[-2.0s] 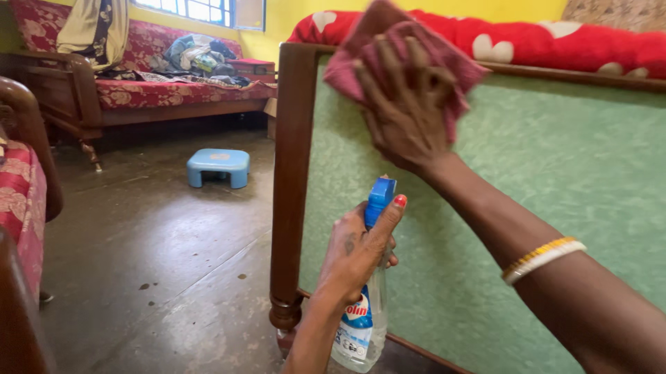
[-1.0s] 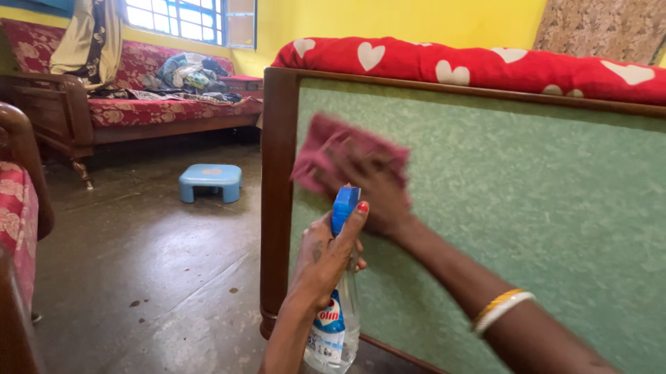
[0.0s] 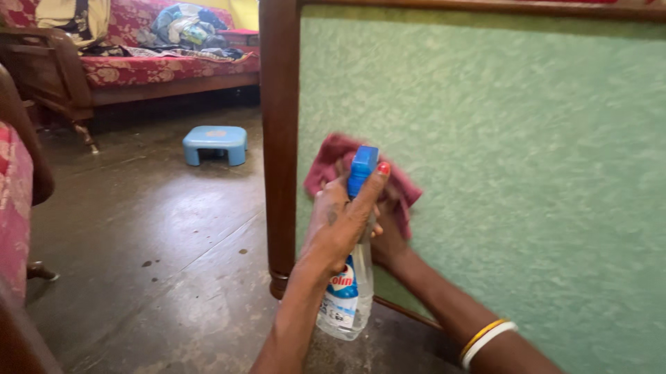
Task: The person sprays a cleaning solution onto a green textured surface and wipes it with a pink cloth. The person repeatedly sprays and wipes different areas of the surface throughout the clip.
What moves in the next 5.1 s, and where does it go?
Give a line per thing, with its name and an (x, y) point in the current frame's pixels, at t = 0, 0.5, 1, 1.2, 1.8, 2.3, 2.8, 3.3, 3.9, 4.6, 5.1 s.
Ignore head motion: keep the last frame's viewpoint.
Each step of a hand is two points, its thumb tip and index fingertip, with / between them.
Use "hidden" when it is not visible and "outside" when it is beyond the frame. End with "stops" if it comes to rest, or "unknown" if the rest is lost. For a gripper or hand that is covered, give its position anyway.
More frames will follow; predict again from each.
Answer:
clear spray bottle with blue nozzle: (352, 246) (383, 253) (524, 251) (520, 254) (479, 256) (544, 262) (610, 280) (577, 277) (622, 281) outside outside
pink cloth: (349, 175) (370, 229) outside outside (462, 272) (634, 213) outside (613, 286) outside outside (628, 199)
left hand: (384, 170)/(376, 198) (426, 175)/(407, 211) (603, 166)/(560, 201) (600, 170)/(556, 205) (545, 179)/(510, 213) (634, 181)/(588, 213) outside/(655, 239) outside/(618, 241) outside/(665, 238) outside outside
right hand: (335, 219)/(329, 188) (361, 267)/(353, 244) outside outside (421, 304)/(416, 274) (565, 254)/(576, 217) outside (531, 298)/(553, 266) (655, 256)/outside outside (605, 251)/(611, 194)

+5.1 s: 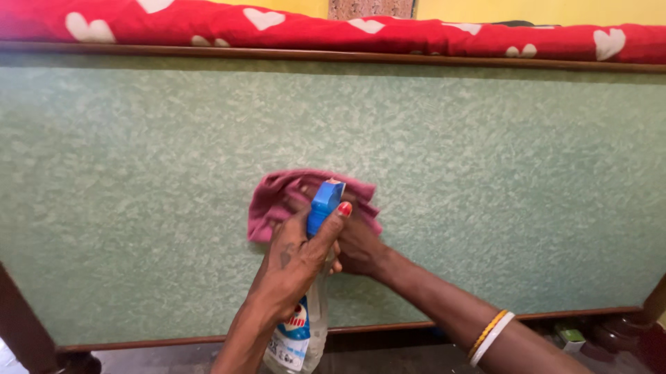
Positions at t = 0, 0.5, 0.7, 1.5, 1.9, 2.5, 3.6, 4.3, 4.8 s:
clear spray bottle with blue nozzle: (308, 283) (383, 272) (399, 272) (380, 279) (440, 279) (539, 254) (662, 234) (634, 220) (568, 217)
pink cloth: (307, 203) (585, 159) (595, 216) (395, 261) (553, 171) (602, 190) outside (659, 265) (600, 127)
left hand: (344, 209)/(336, 237) (412, 215)/(400, 246) (428, 214)/(416, 246) (416, 223)/(400, 253) (474, 231)/(455, 255) (581, 206)/(557, 232) outside outside/(665, 196) (621, 161)/(585, 196)
right hand: (306, 249)/(294, 203) (548, 165)/(584, 138) (569, 208)/(608, 194) (359, 288)/(353, 266) (520, 178)/(551, 152) (556, 192)/(592, 175) outside (660, 246)/outside (555, 147)/(590, 116)

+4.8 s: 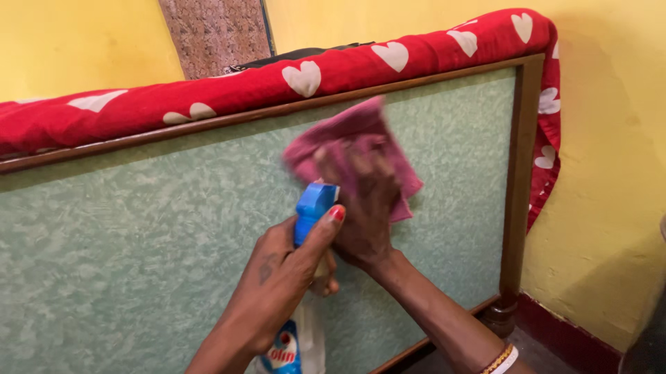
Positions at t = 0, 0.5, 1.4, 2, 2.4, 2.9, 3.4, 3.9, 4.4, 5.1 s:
clear spray bottle with blue nozzle: (302, 296) (304, 311) (219, 366) outside outside outside outside outside outside outside
pink cloth: (354, 158) (522, 143) (395, 133) (371, 182) (466, 282) (296, 293) (272, 317) (402, 315) outside (310, 252)
left hand: (334, 212)/(333, 252) (335, 243)/(327, 288) (249, 283)/(257, 326) (225, 309)/(241, 348) (226, 306)/(240, 341) (171, 326)/(192, 362) (174, 338)/(189, 373) (193, 344)/outside outside outside
right hand: (325, 188)/(334, 151) (493, 148)/(514, 121) (346, 131)/(380, 95) (342, 202)/(357, 168) (453, 264)/(479, 258) (254, 328)/(278, 289) (262, 355)/(254, 325) (382, 323)/(405, 291) outside (288, 265)/(299, 234)

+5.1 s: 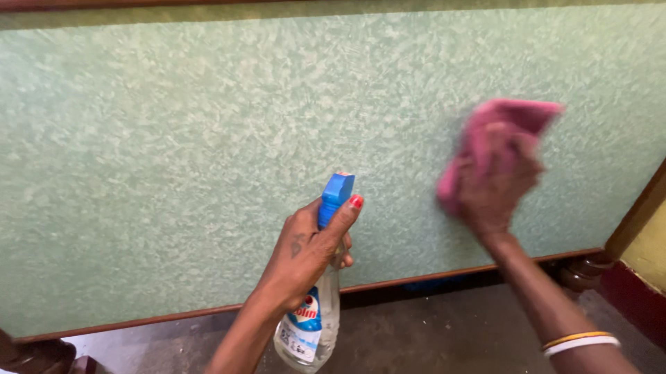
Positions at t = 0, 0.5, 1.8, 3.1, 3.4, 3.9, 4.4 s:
clear spray bottle with blue nozzle: (318, 274) (314, 262) (233, 299) (96, 334) (63, 342) outside outside
pink cloth: (497, 151) (486, 126) (544, 118) (391, 75) (337, 77) (146, 251) (156, 193)
left hand: (355, 200)/(349, 228) (347, 187)/(344, 214) (268, 194)/(278, 220) (92, 209)/(141, 238) (47, 214)/(108, 239) outside/(8, 277) outside/(16, 266)
right hand: (465, 159)/(492, 131) (440, 135)/(469, 105) (527, 110)/(578, 90) (338, 98)/(367, 42) (284, 94)/(303, 40) (109, 310)/(95, 277) (137, 251)/(100, 215)

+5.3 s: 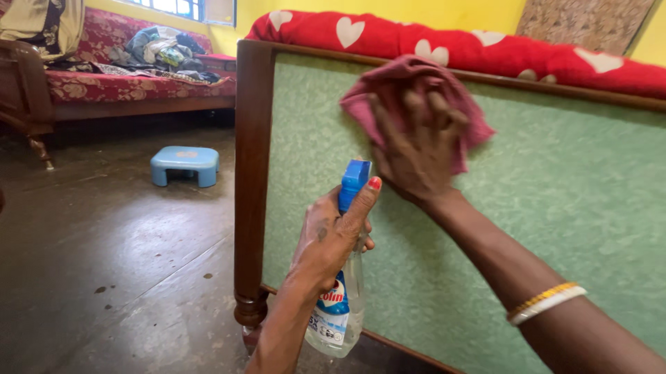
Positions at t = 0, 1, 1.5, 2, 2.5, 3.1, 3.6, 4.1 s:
clear spray bottle with blue nozzle: (341, 261) (312, 260) (293, 257) (275, 268) (296, 262) (359, 262) (351, 267) (447, 275)
pink cloth: (418, 109) (574, 140) (384, 92) (301, 223) (322, 180) (614, 179) (377, 265) (525, 180)
left hand: (378, 184)/(369, 214) (345, 181)/(339, 214) (318, 185)/(318, 213) (298, 197)/(298, 222) (326, 188)/(321, 215) (401, 188)/(388, 218) (392, 196)/(376, 225) (500, 205)/(472, 235)
right hand: (378, 141)/(376, 99) (508, 161)/(532, 121) (348, 125)/(342, 83) (283, 256)/(279, 238) (317, 230)/(309, 197) (535, 180)/(592, 148) (338, 282)/(344, 253) (488, 212)/(508, 172)

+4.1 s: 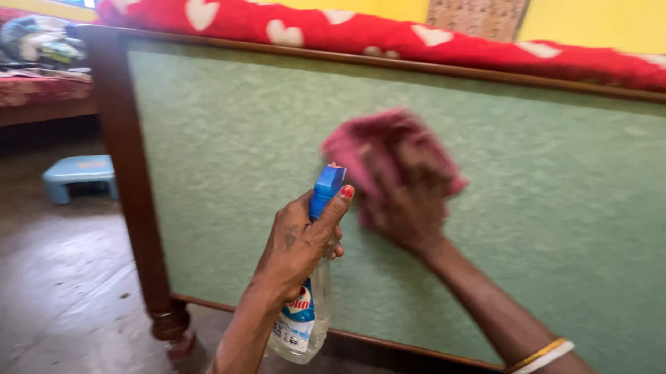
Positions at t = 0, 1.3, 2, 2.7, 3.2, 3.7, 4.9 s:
clear spray bottle with blue nozzle: (310, 266) (374, 269) (384, 276) (386, 270) (476, 275) (540, 278) outside
pink cloth: (393, 163) (347, 280) (543, 297) (422, 236) outside (532, 168) outside
left hand: (347, 193)/(339, 222) (415, 209)/(396, 234) (433, 218)/(411, 245) (431, 213)/(408, 241) (532, 219)/(500, 252) (596, 222)/(556, 257) outside
right hand: (369, 196)/(375, 157) (353, 312)/(351, 288) (501, 301)/(544, 285) (384, 266)/(387, 239) outside (494, 207)/(506, 164) outside

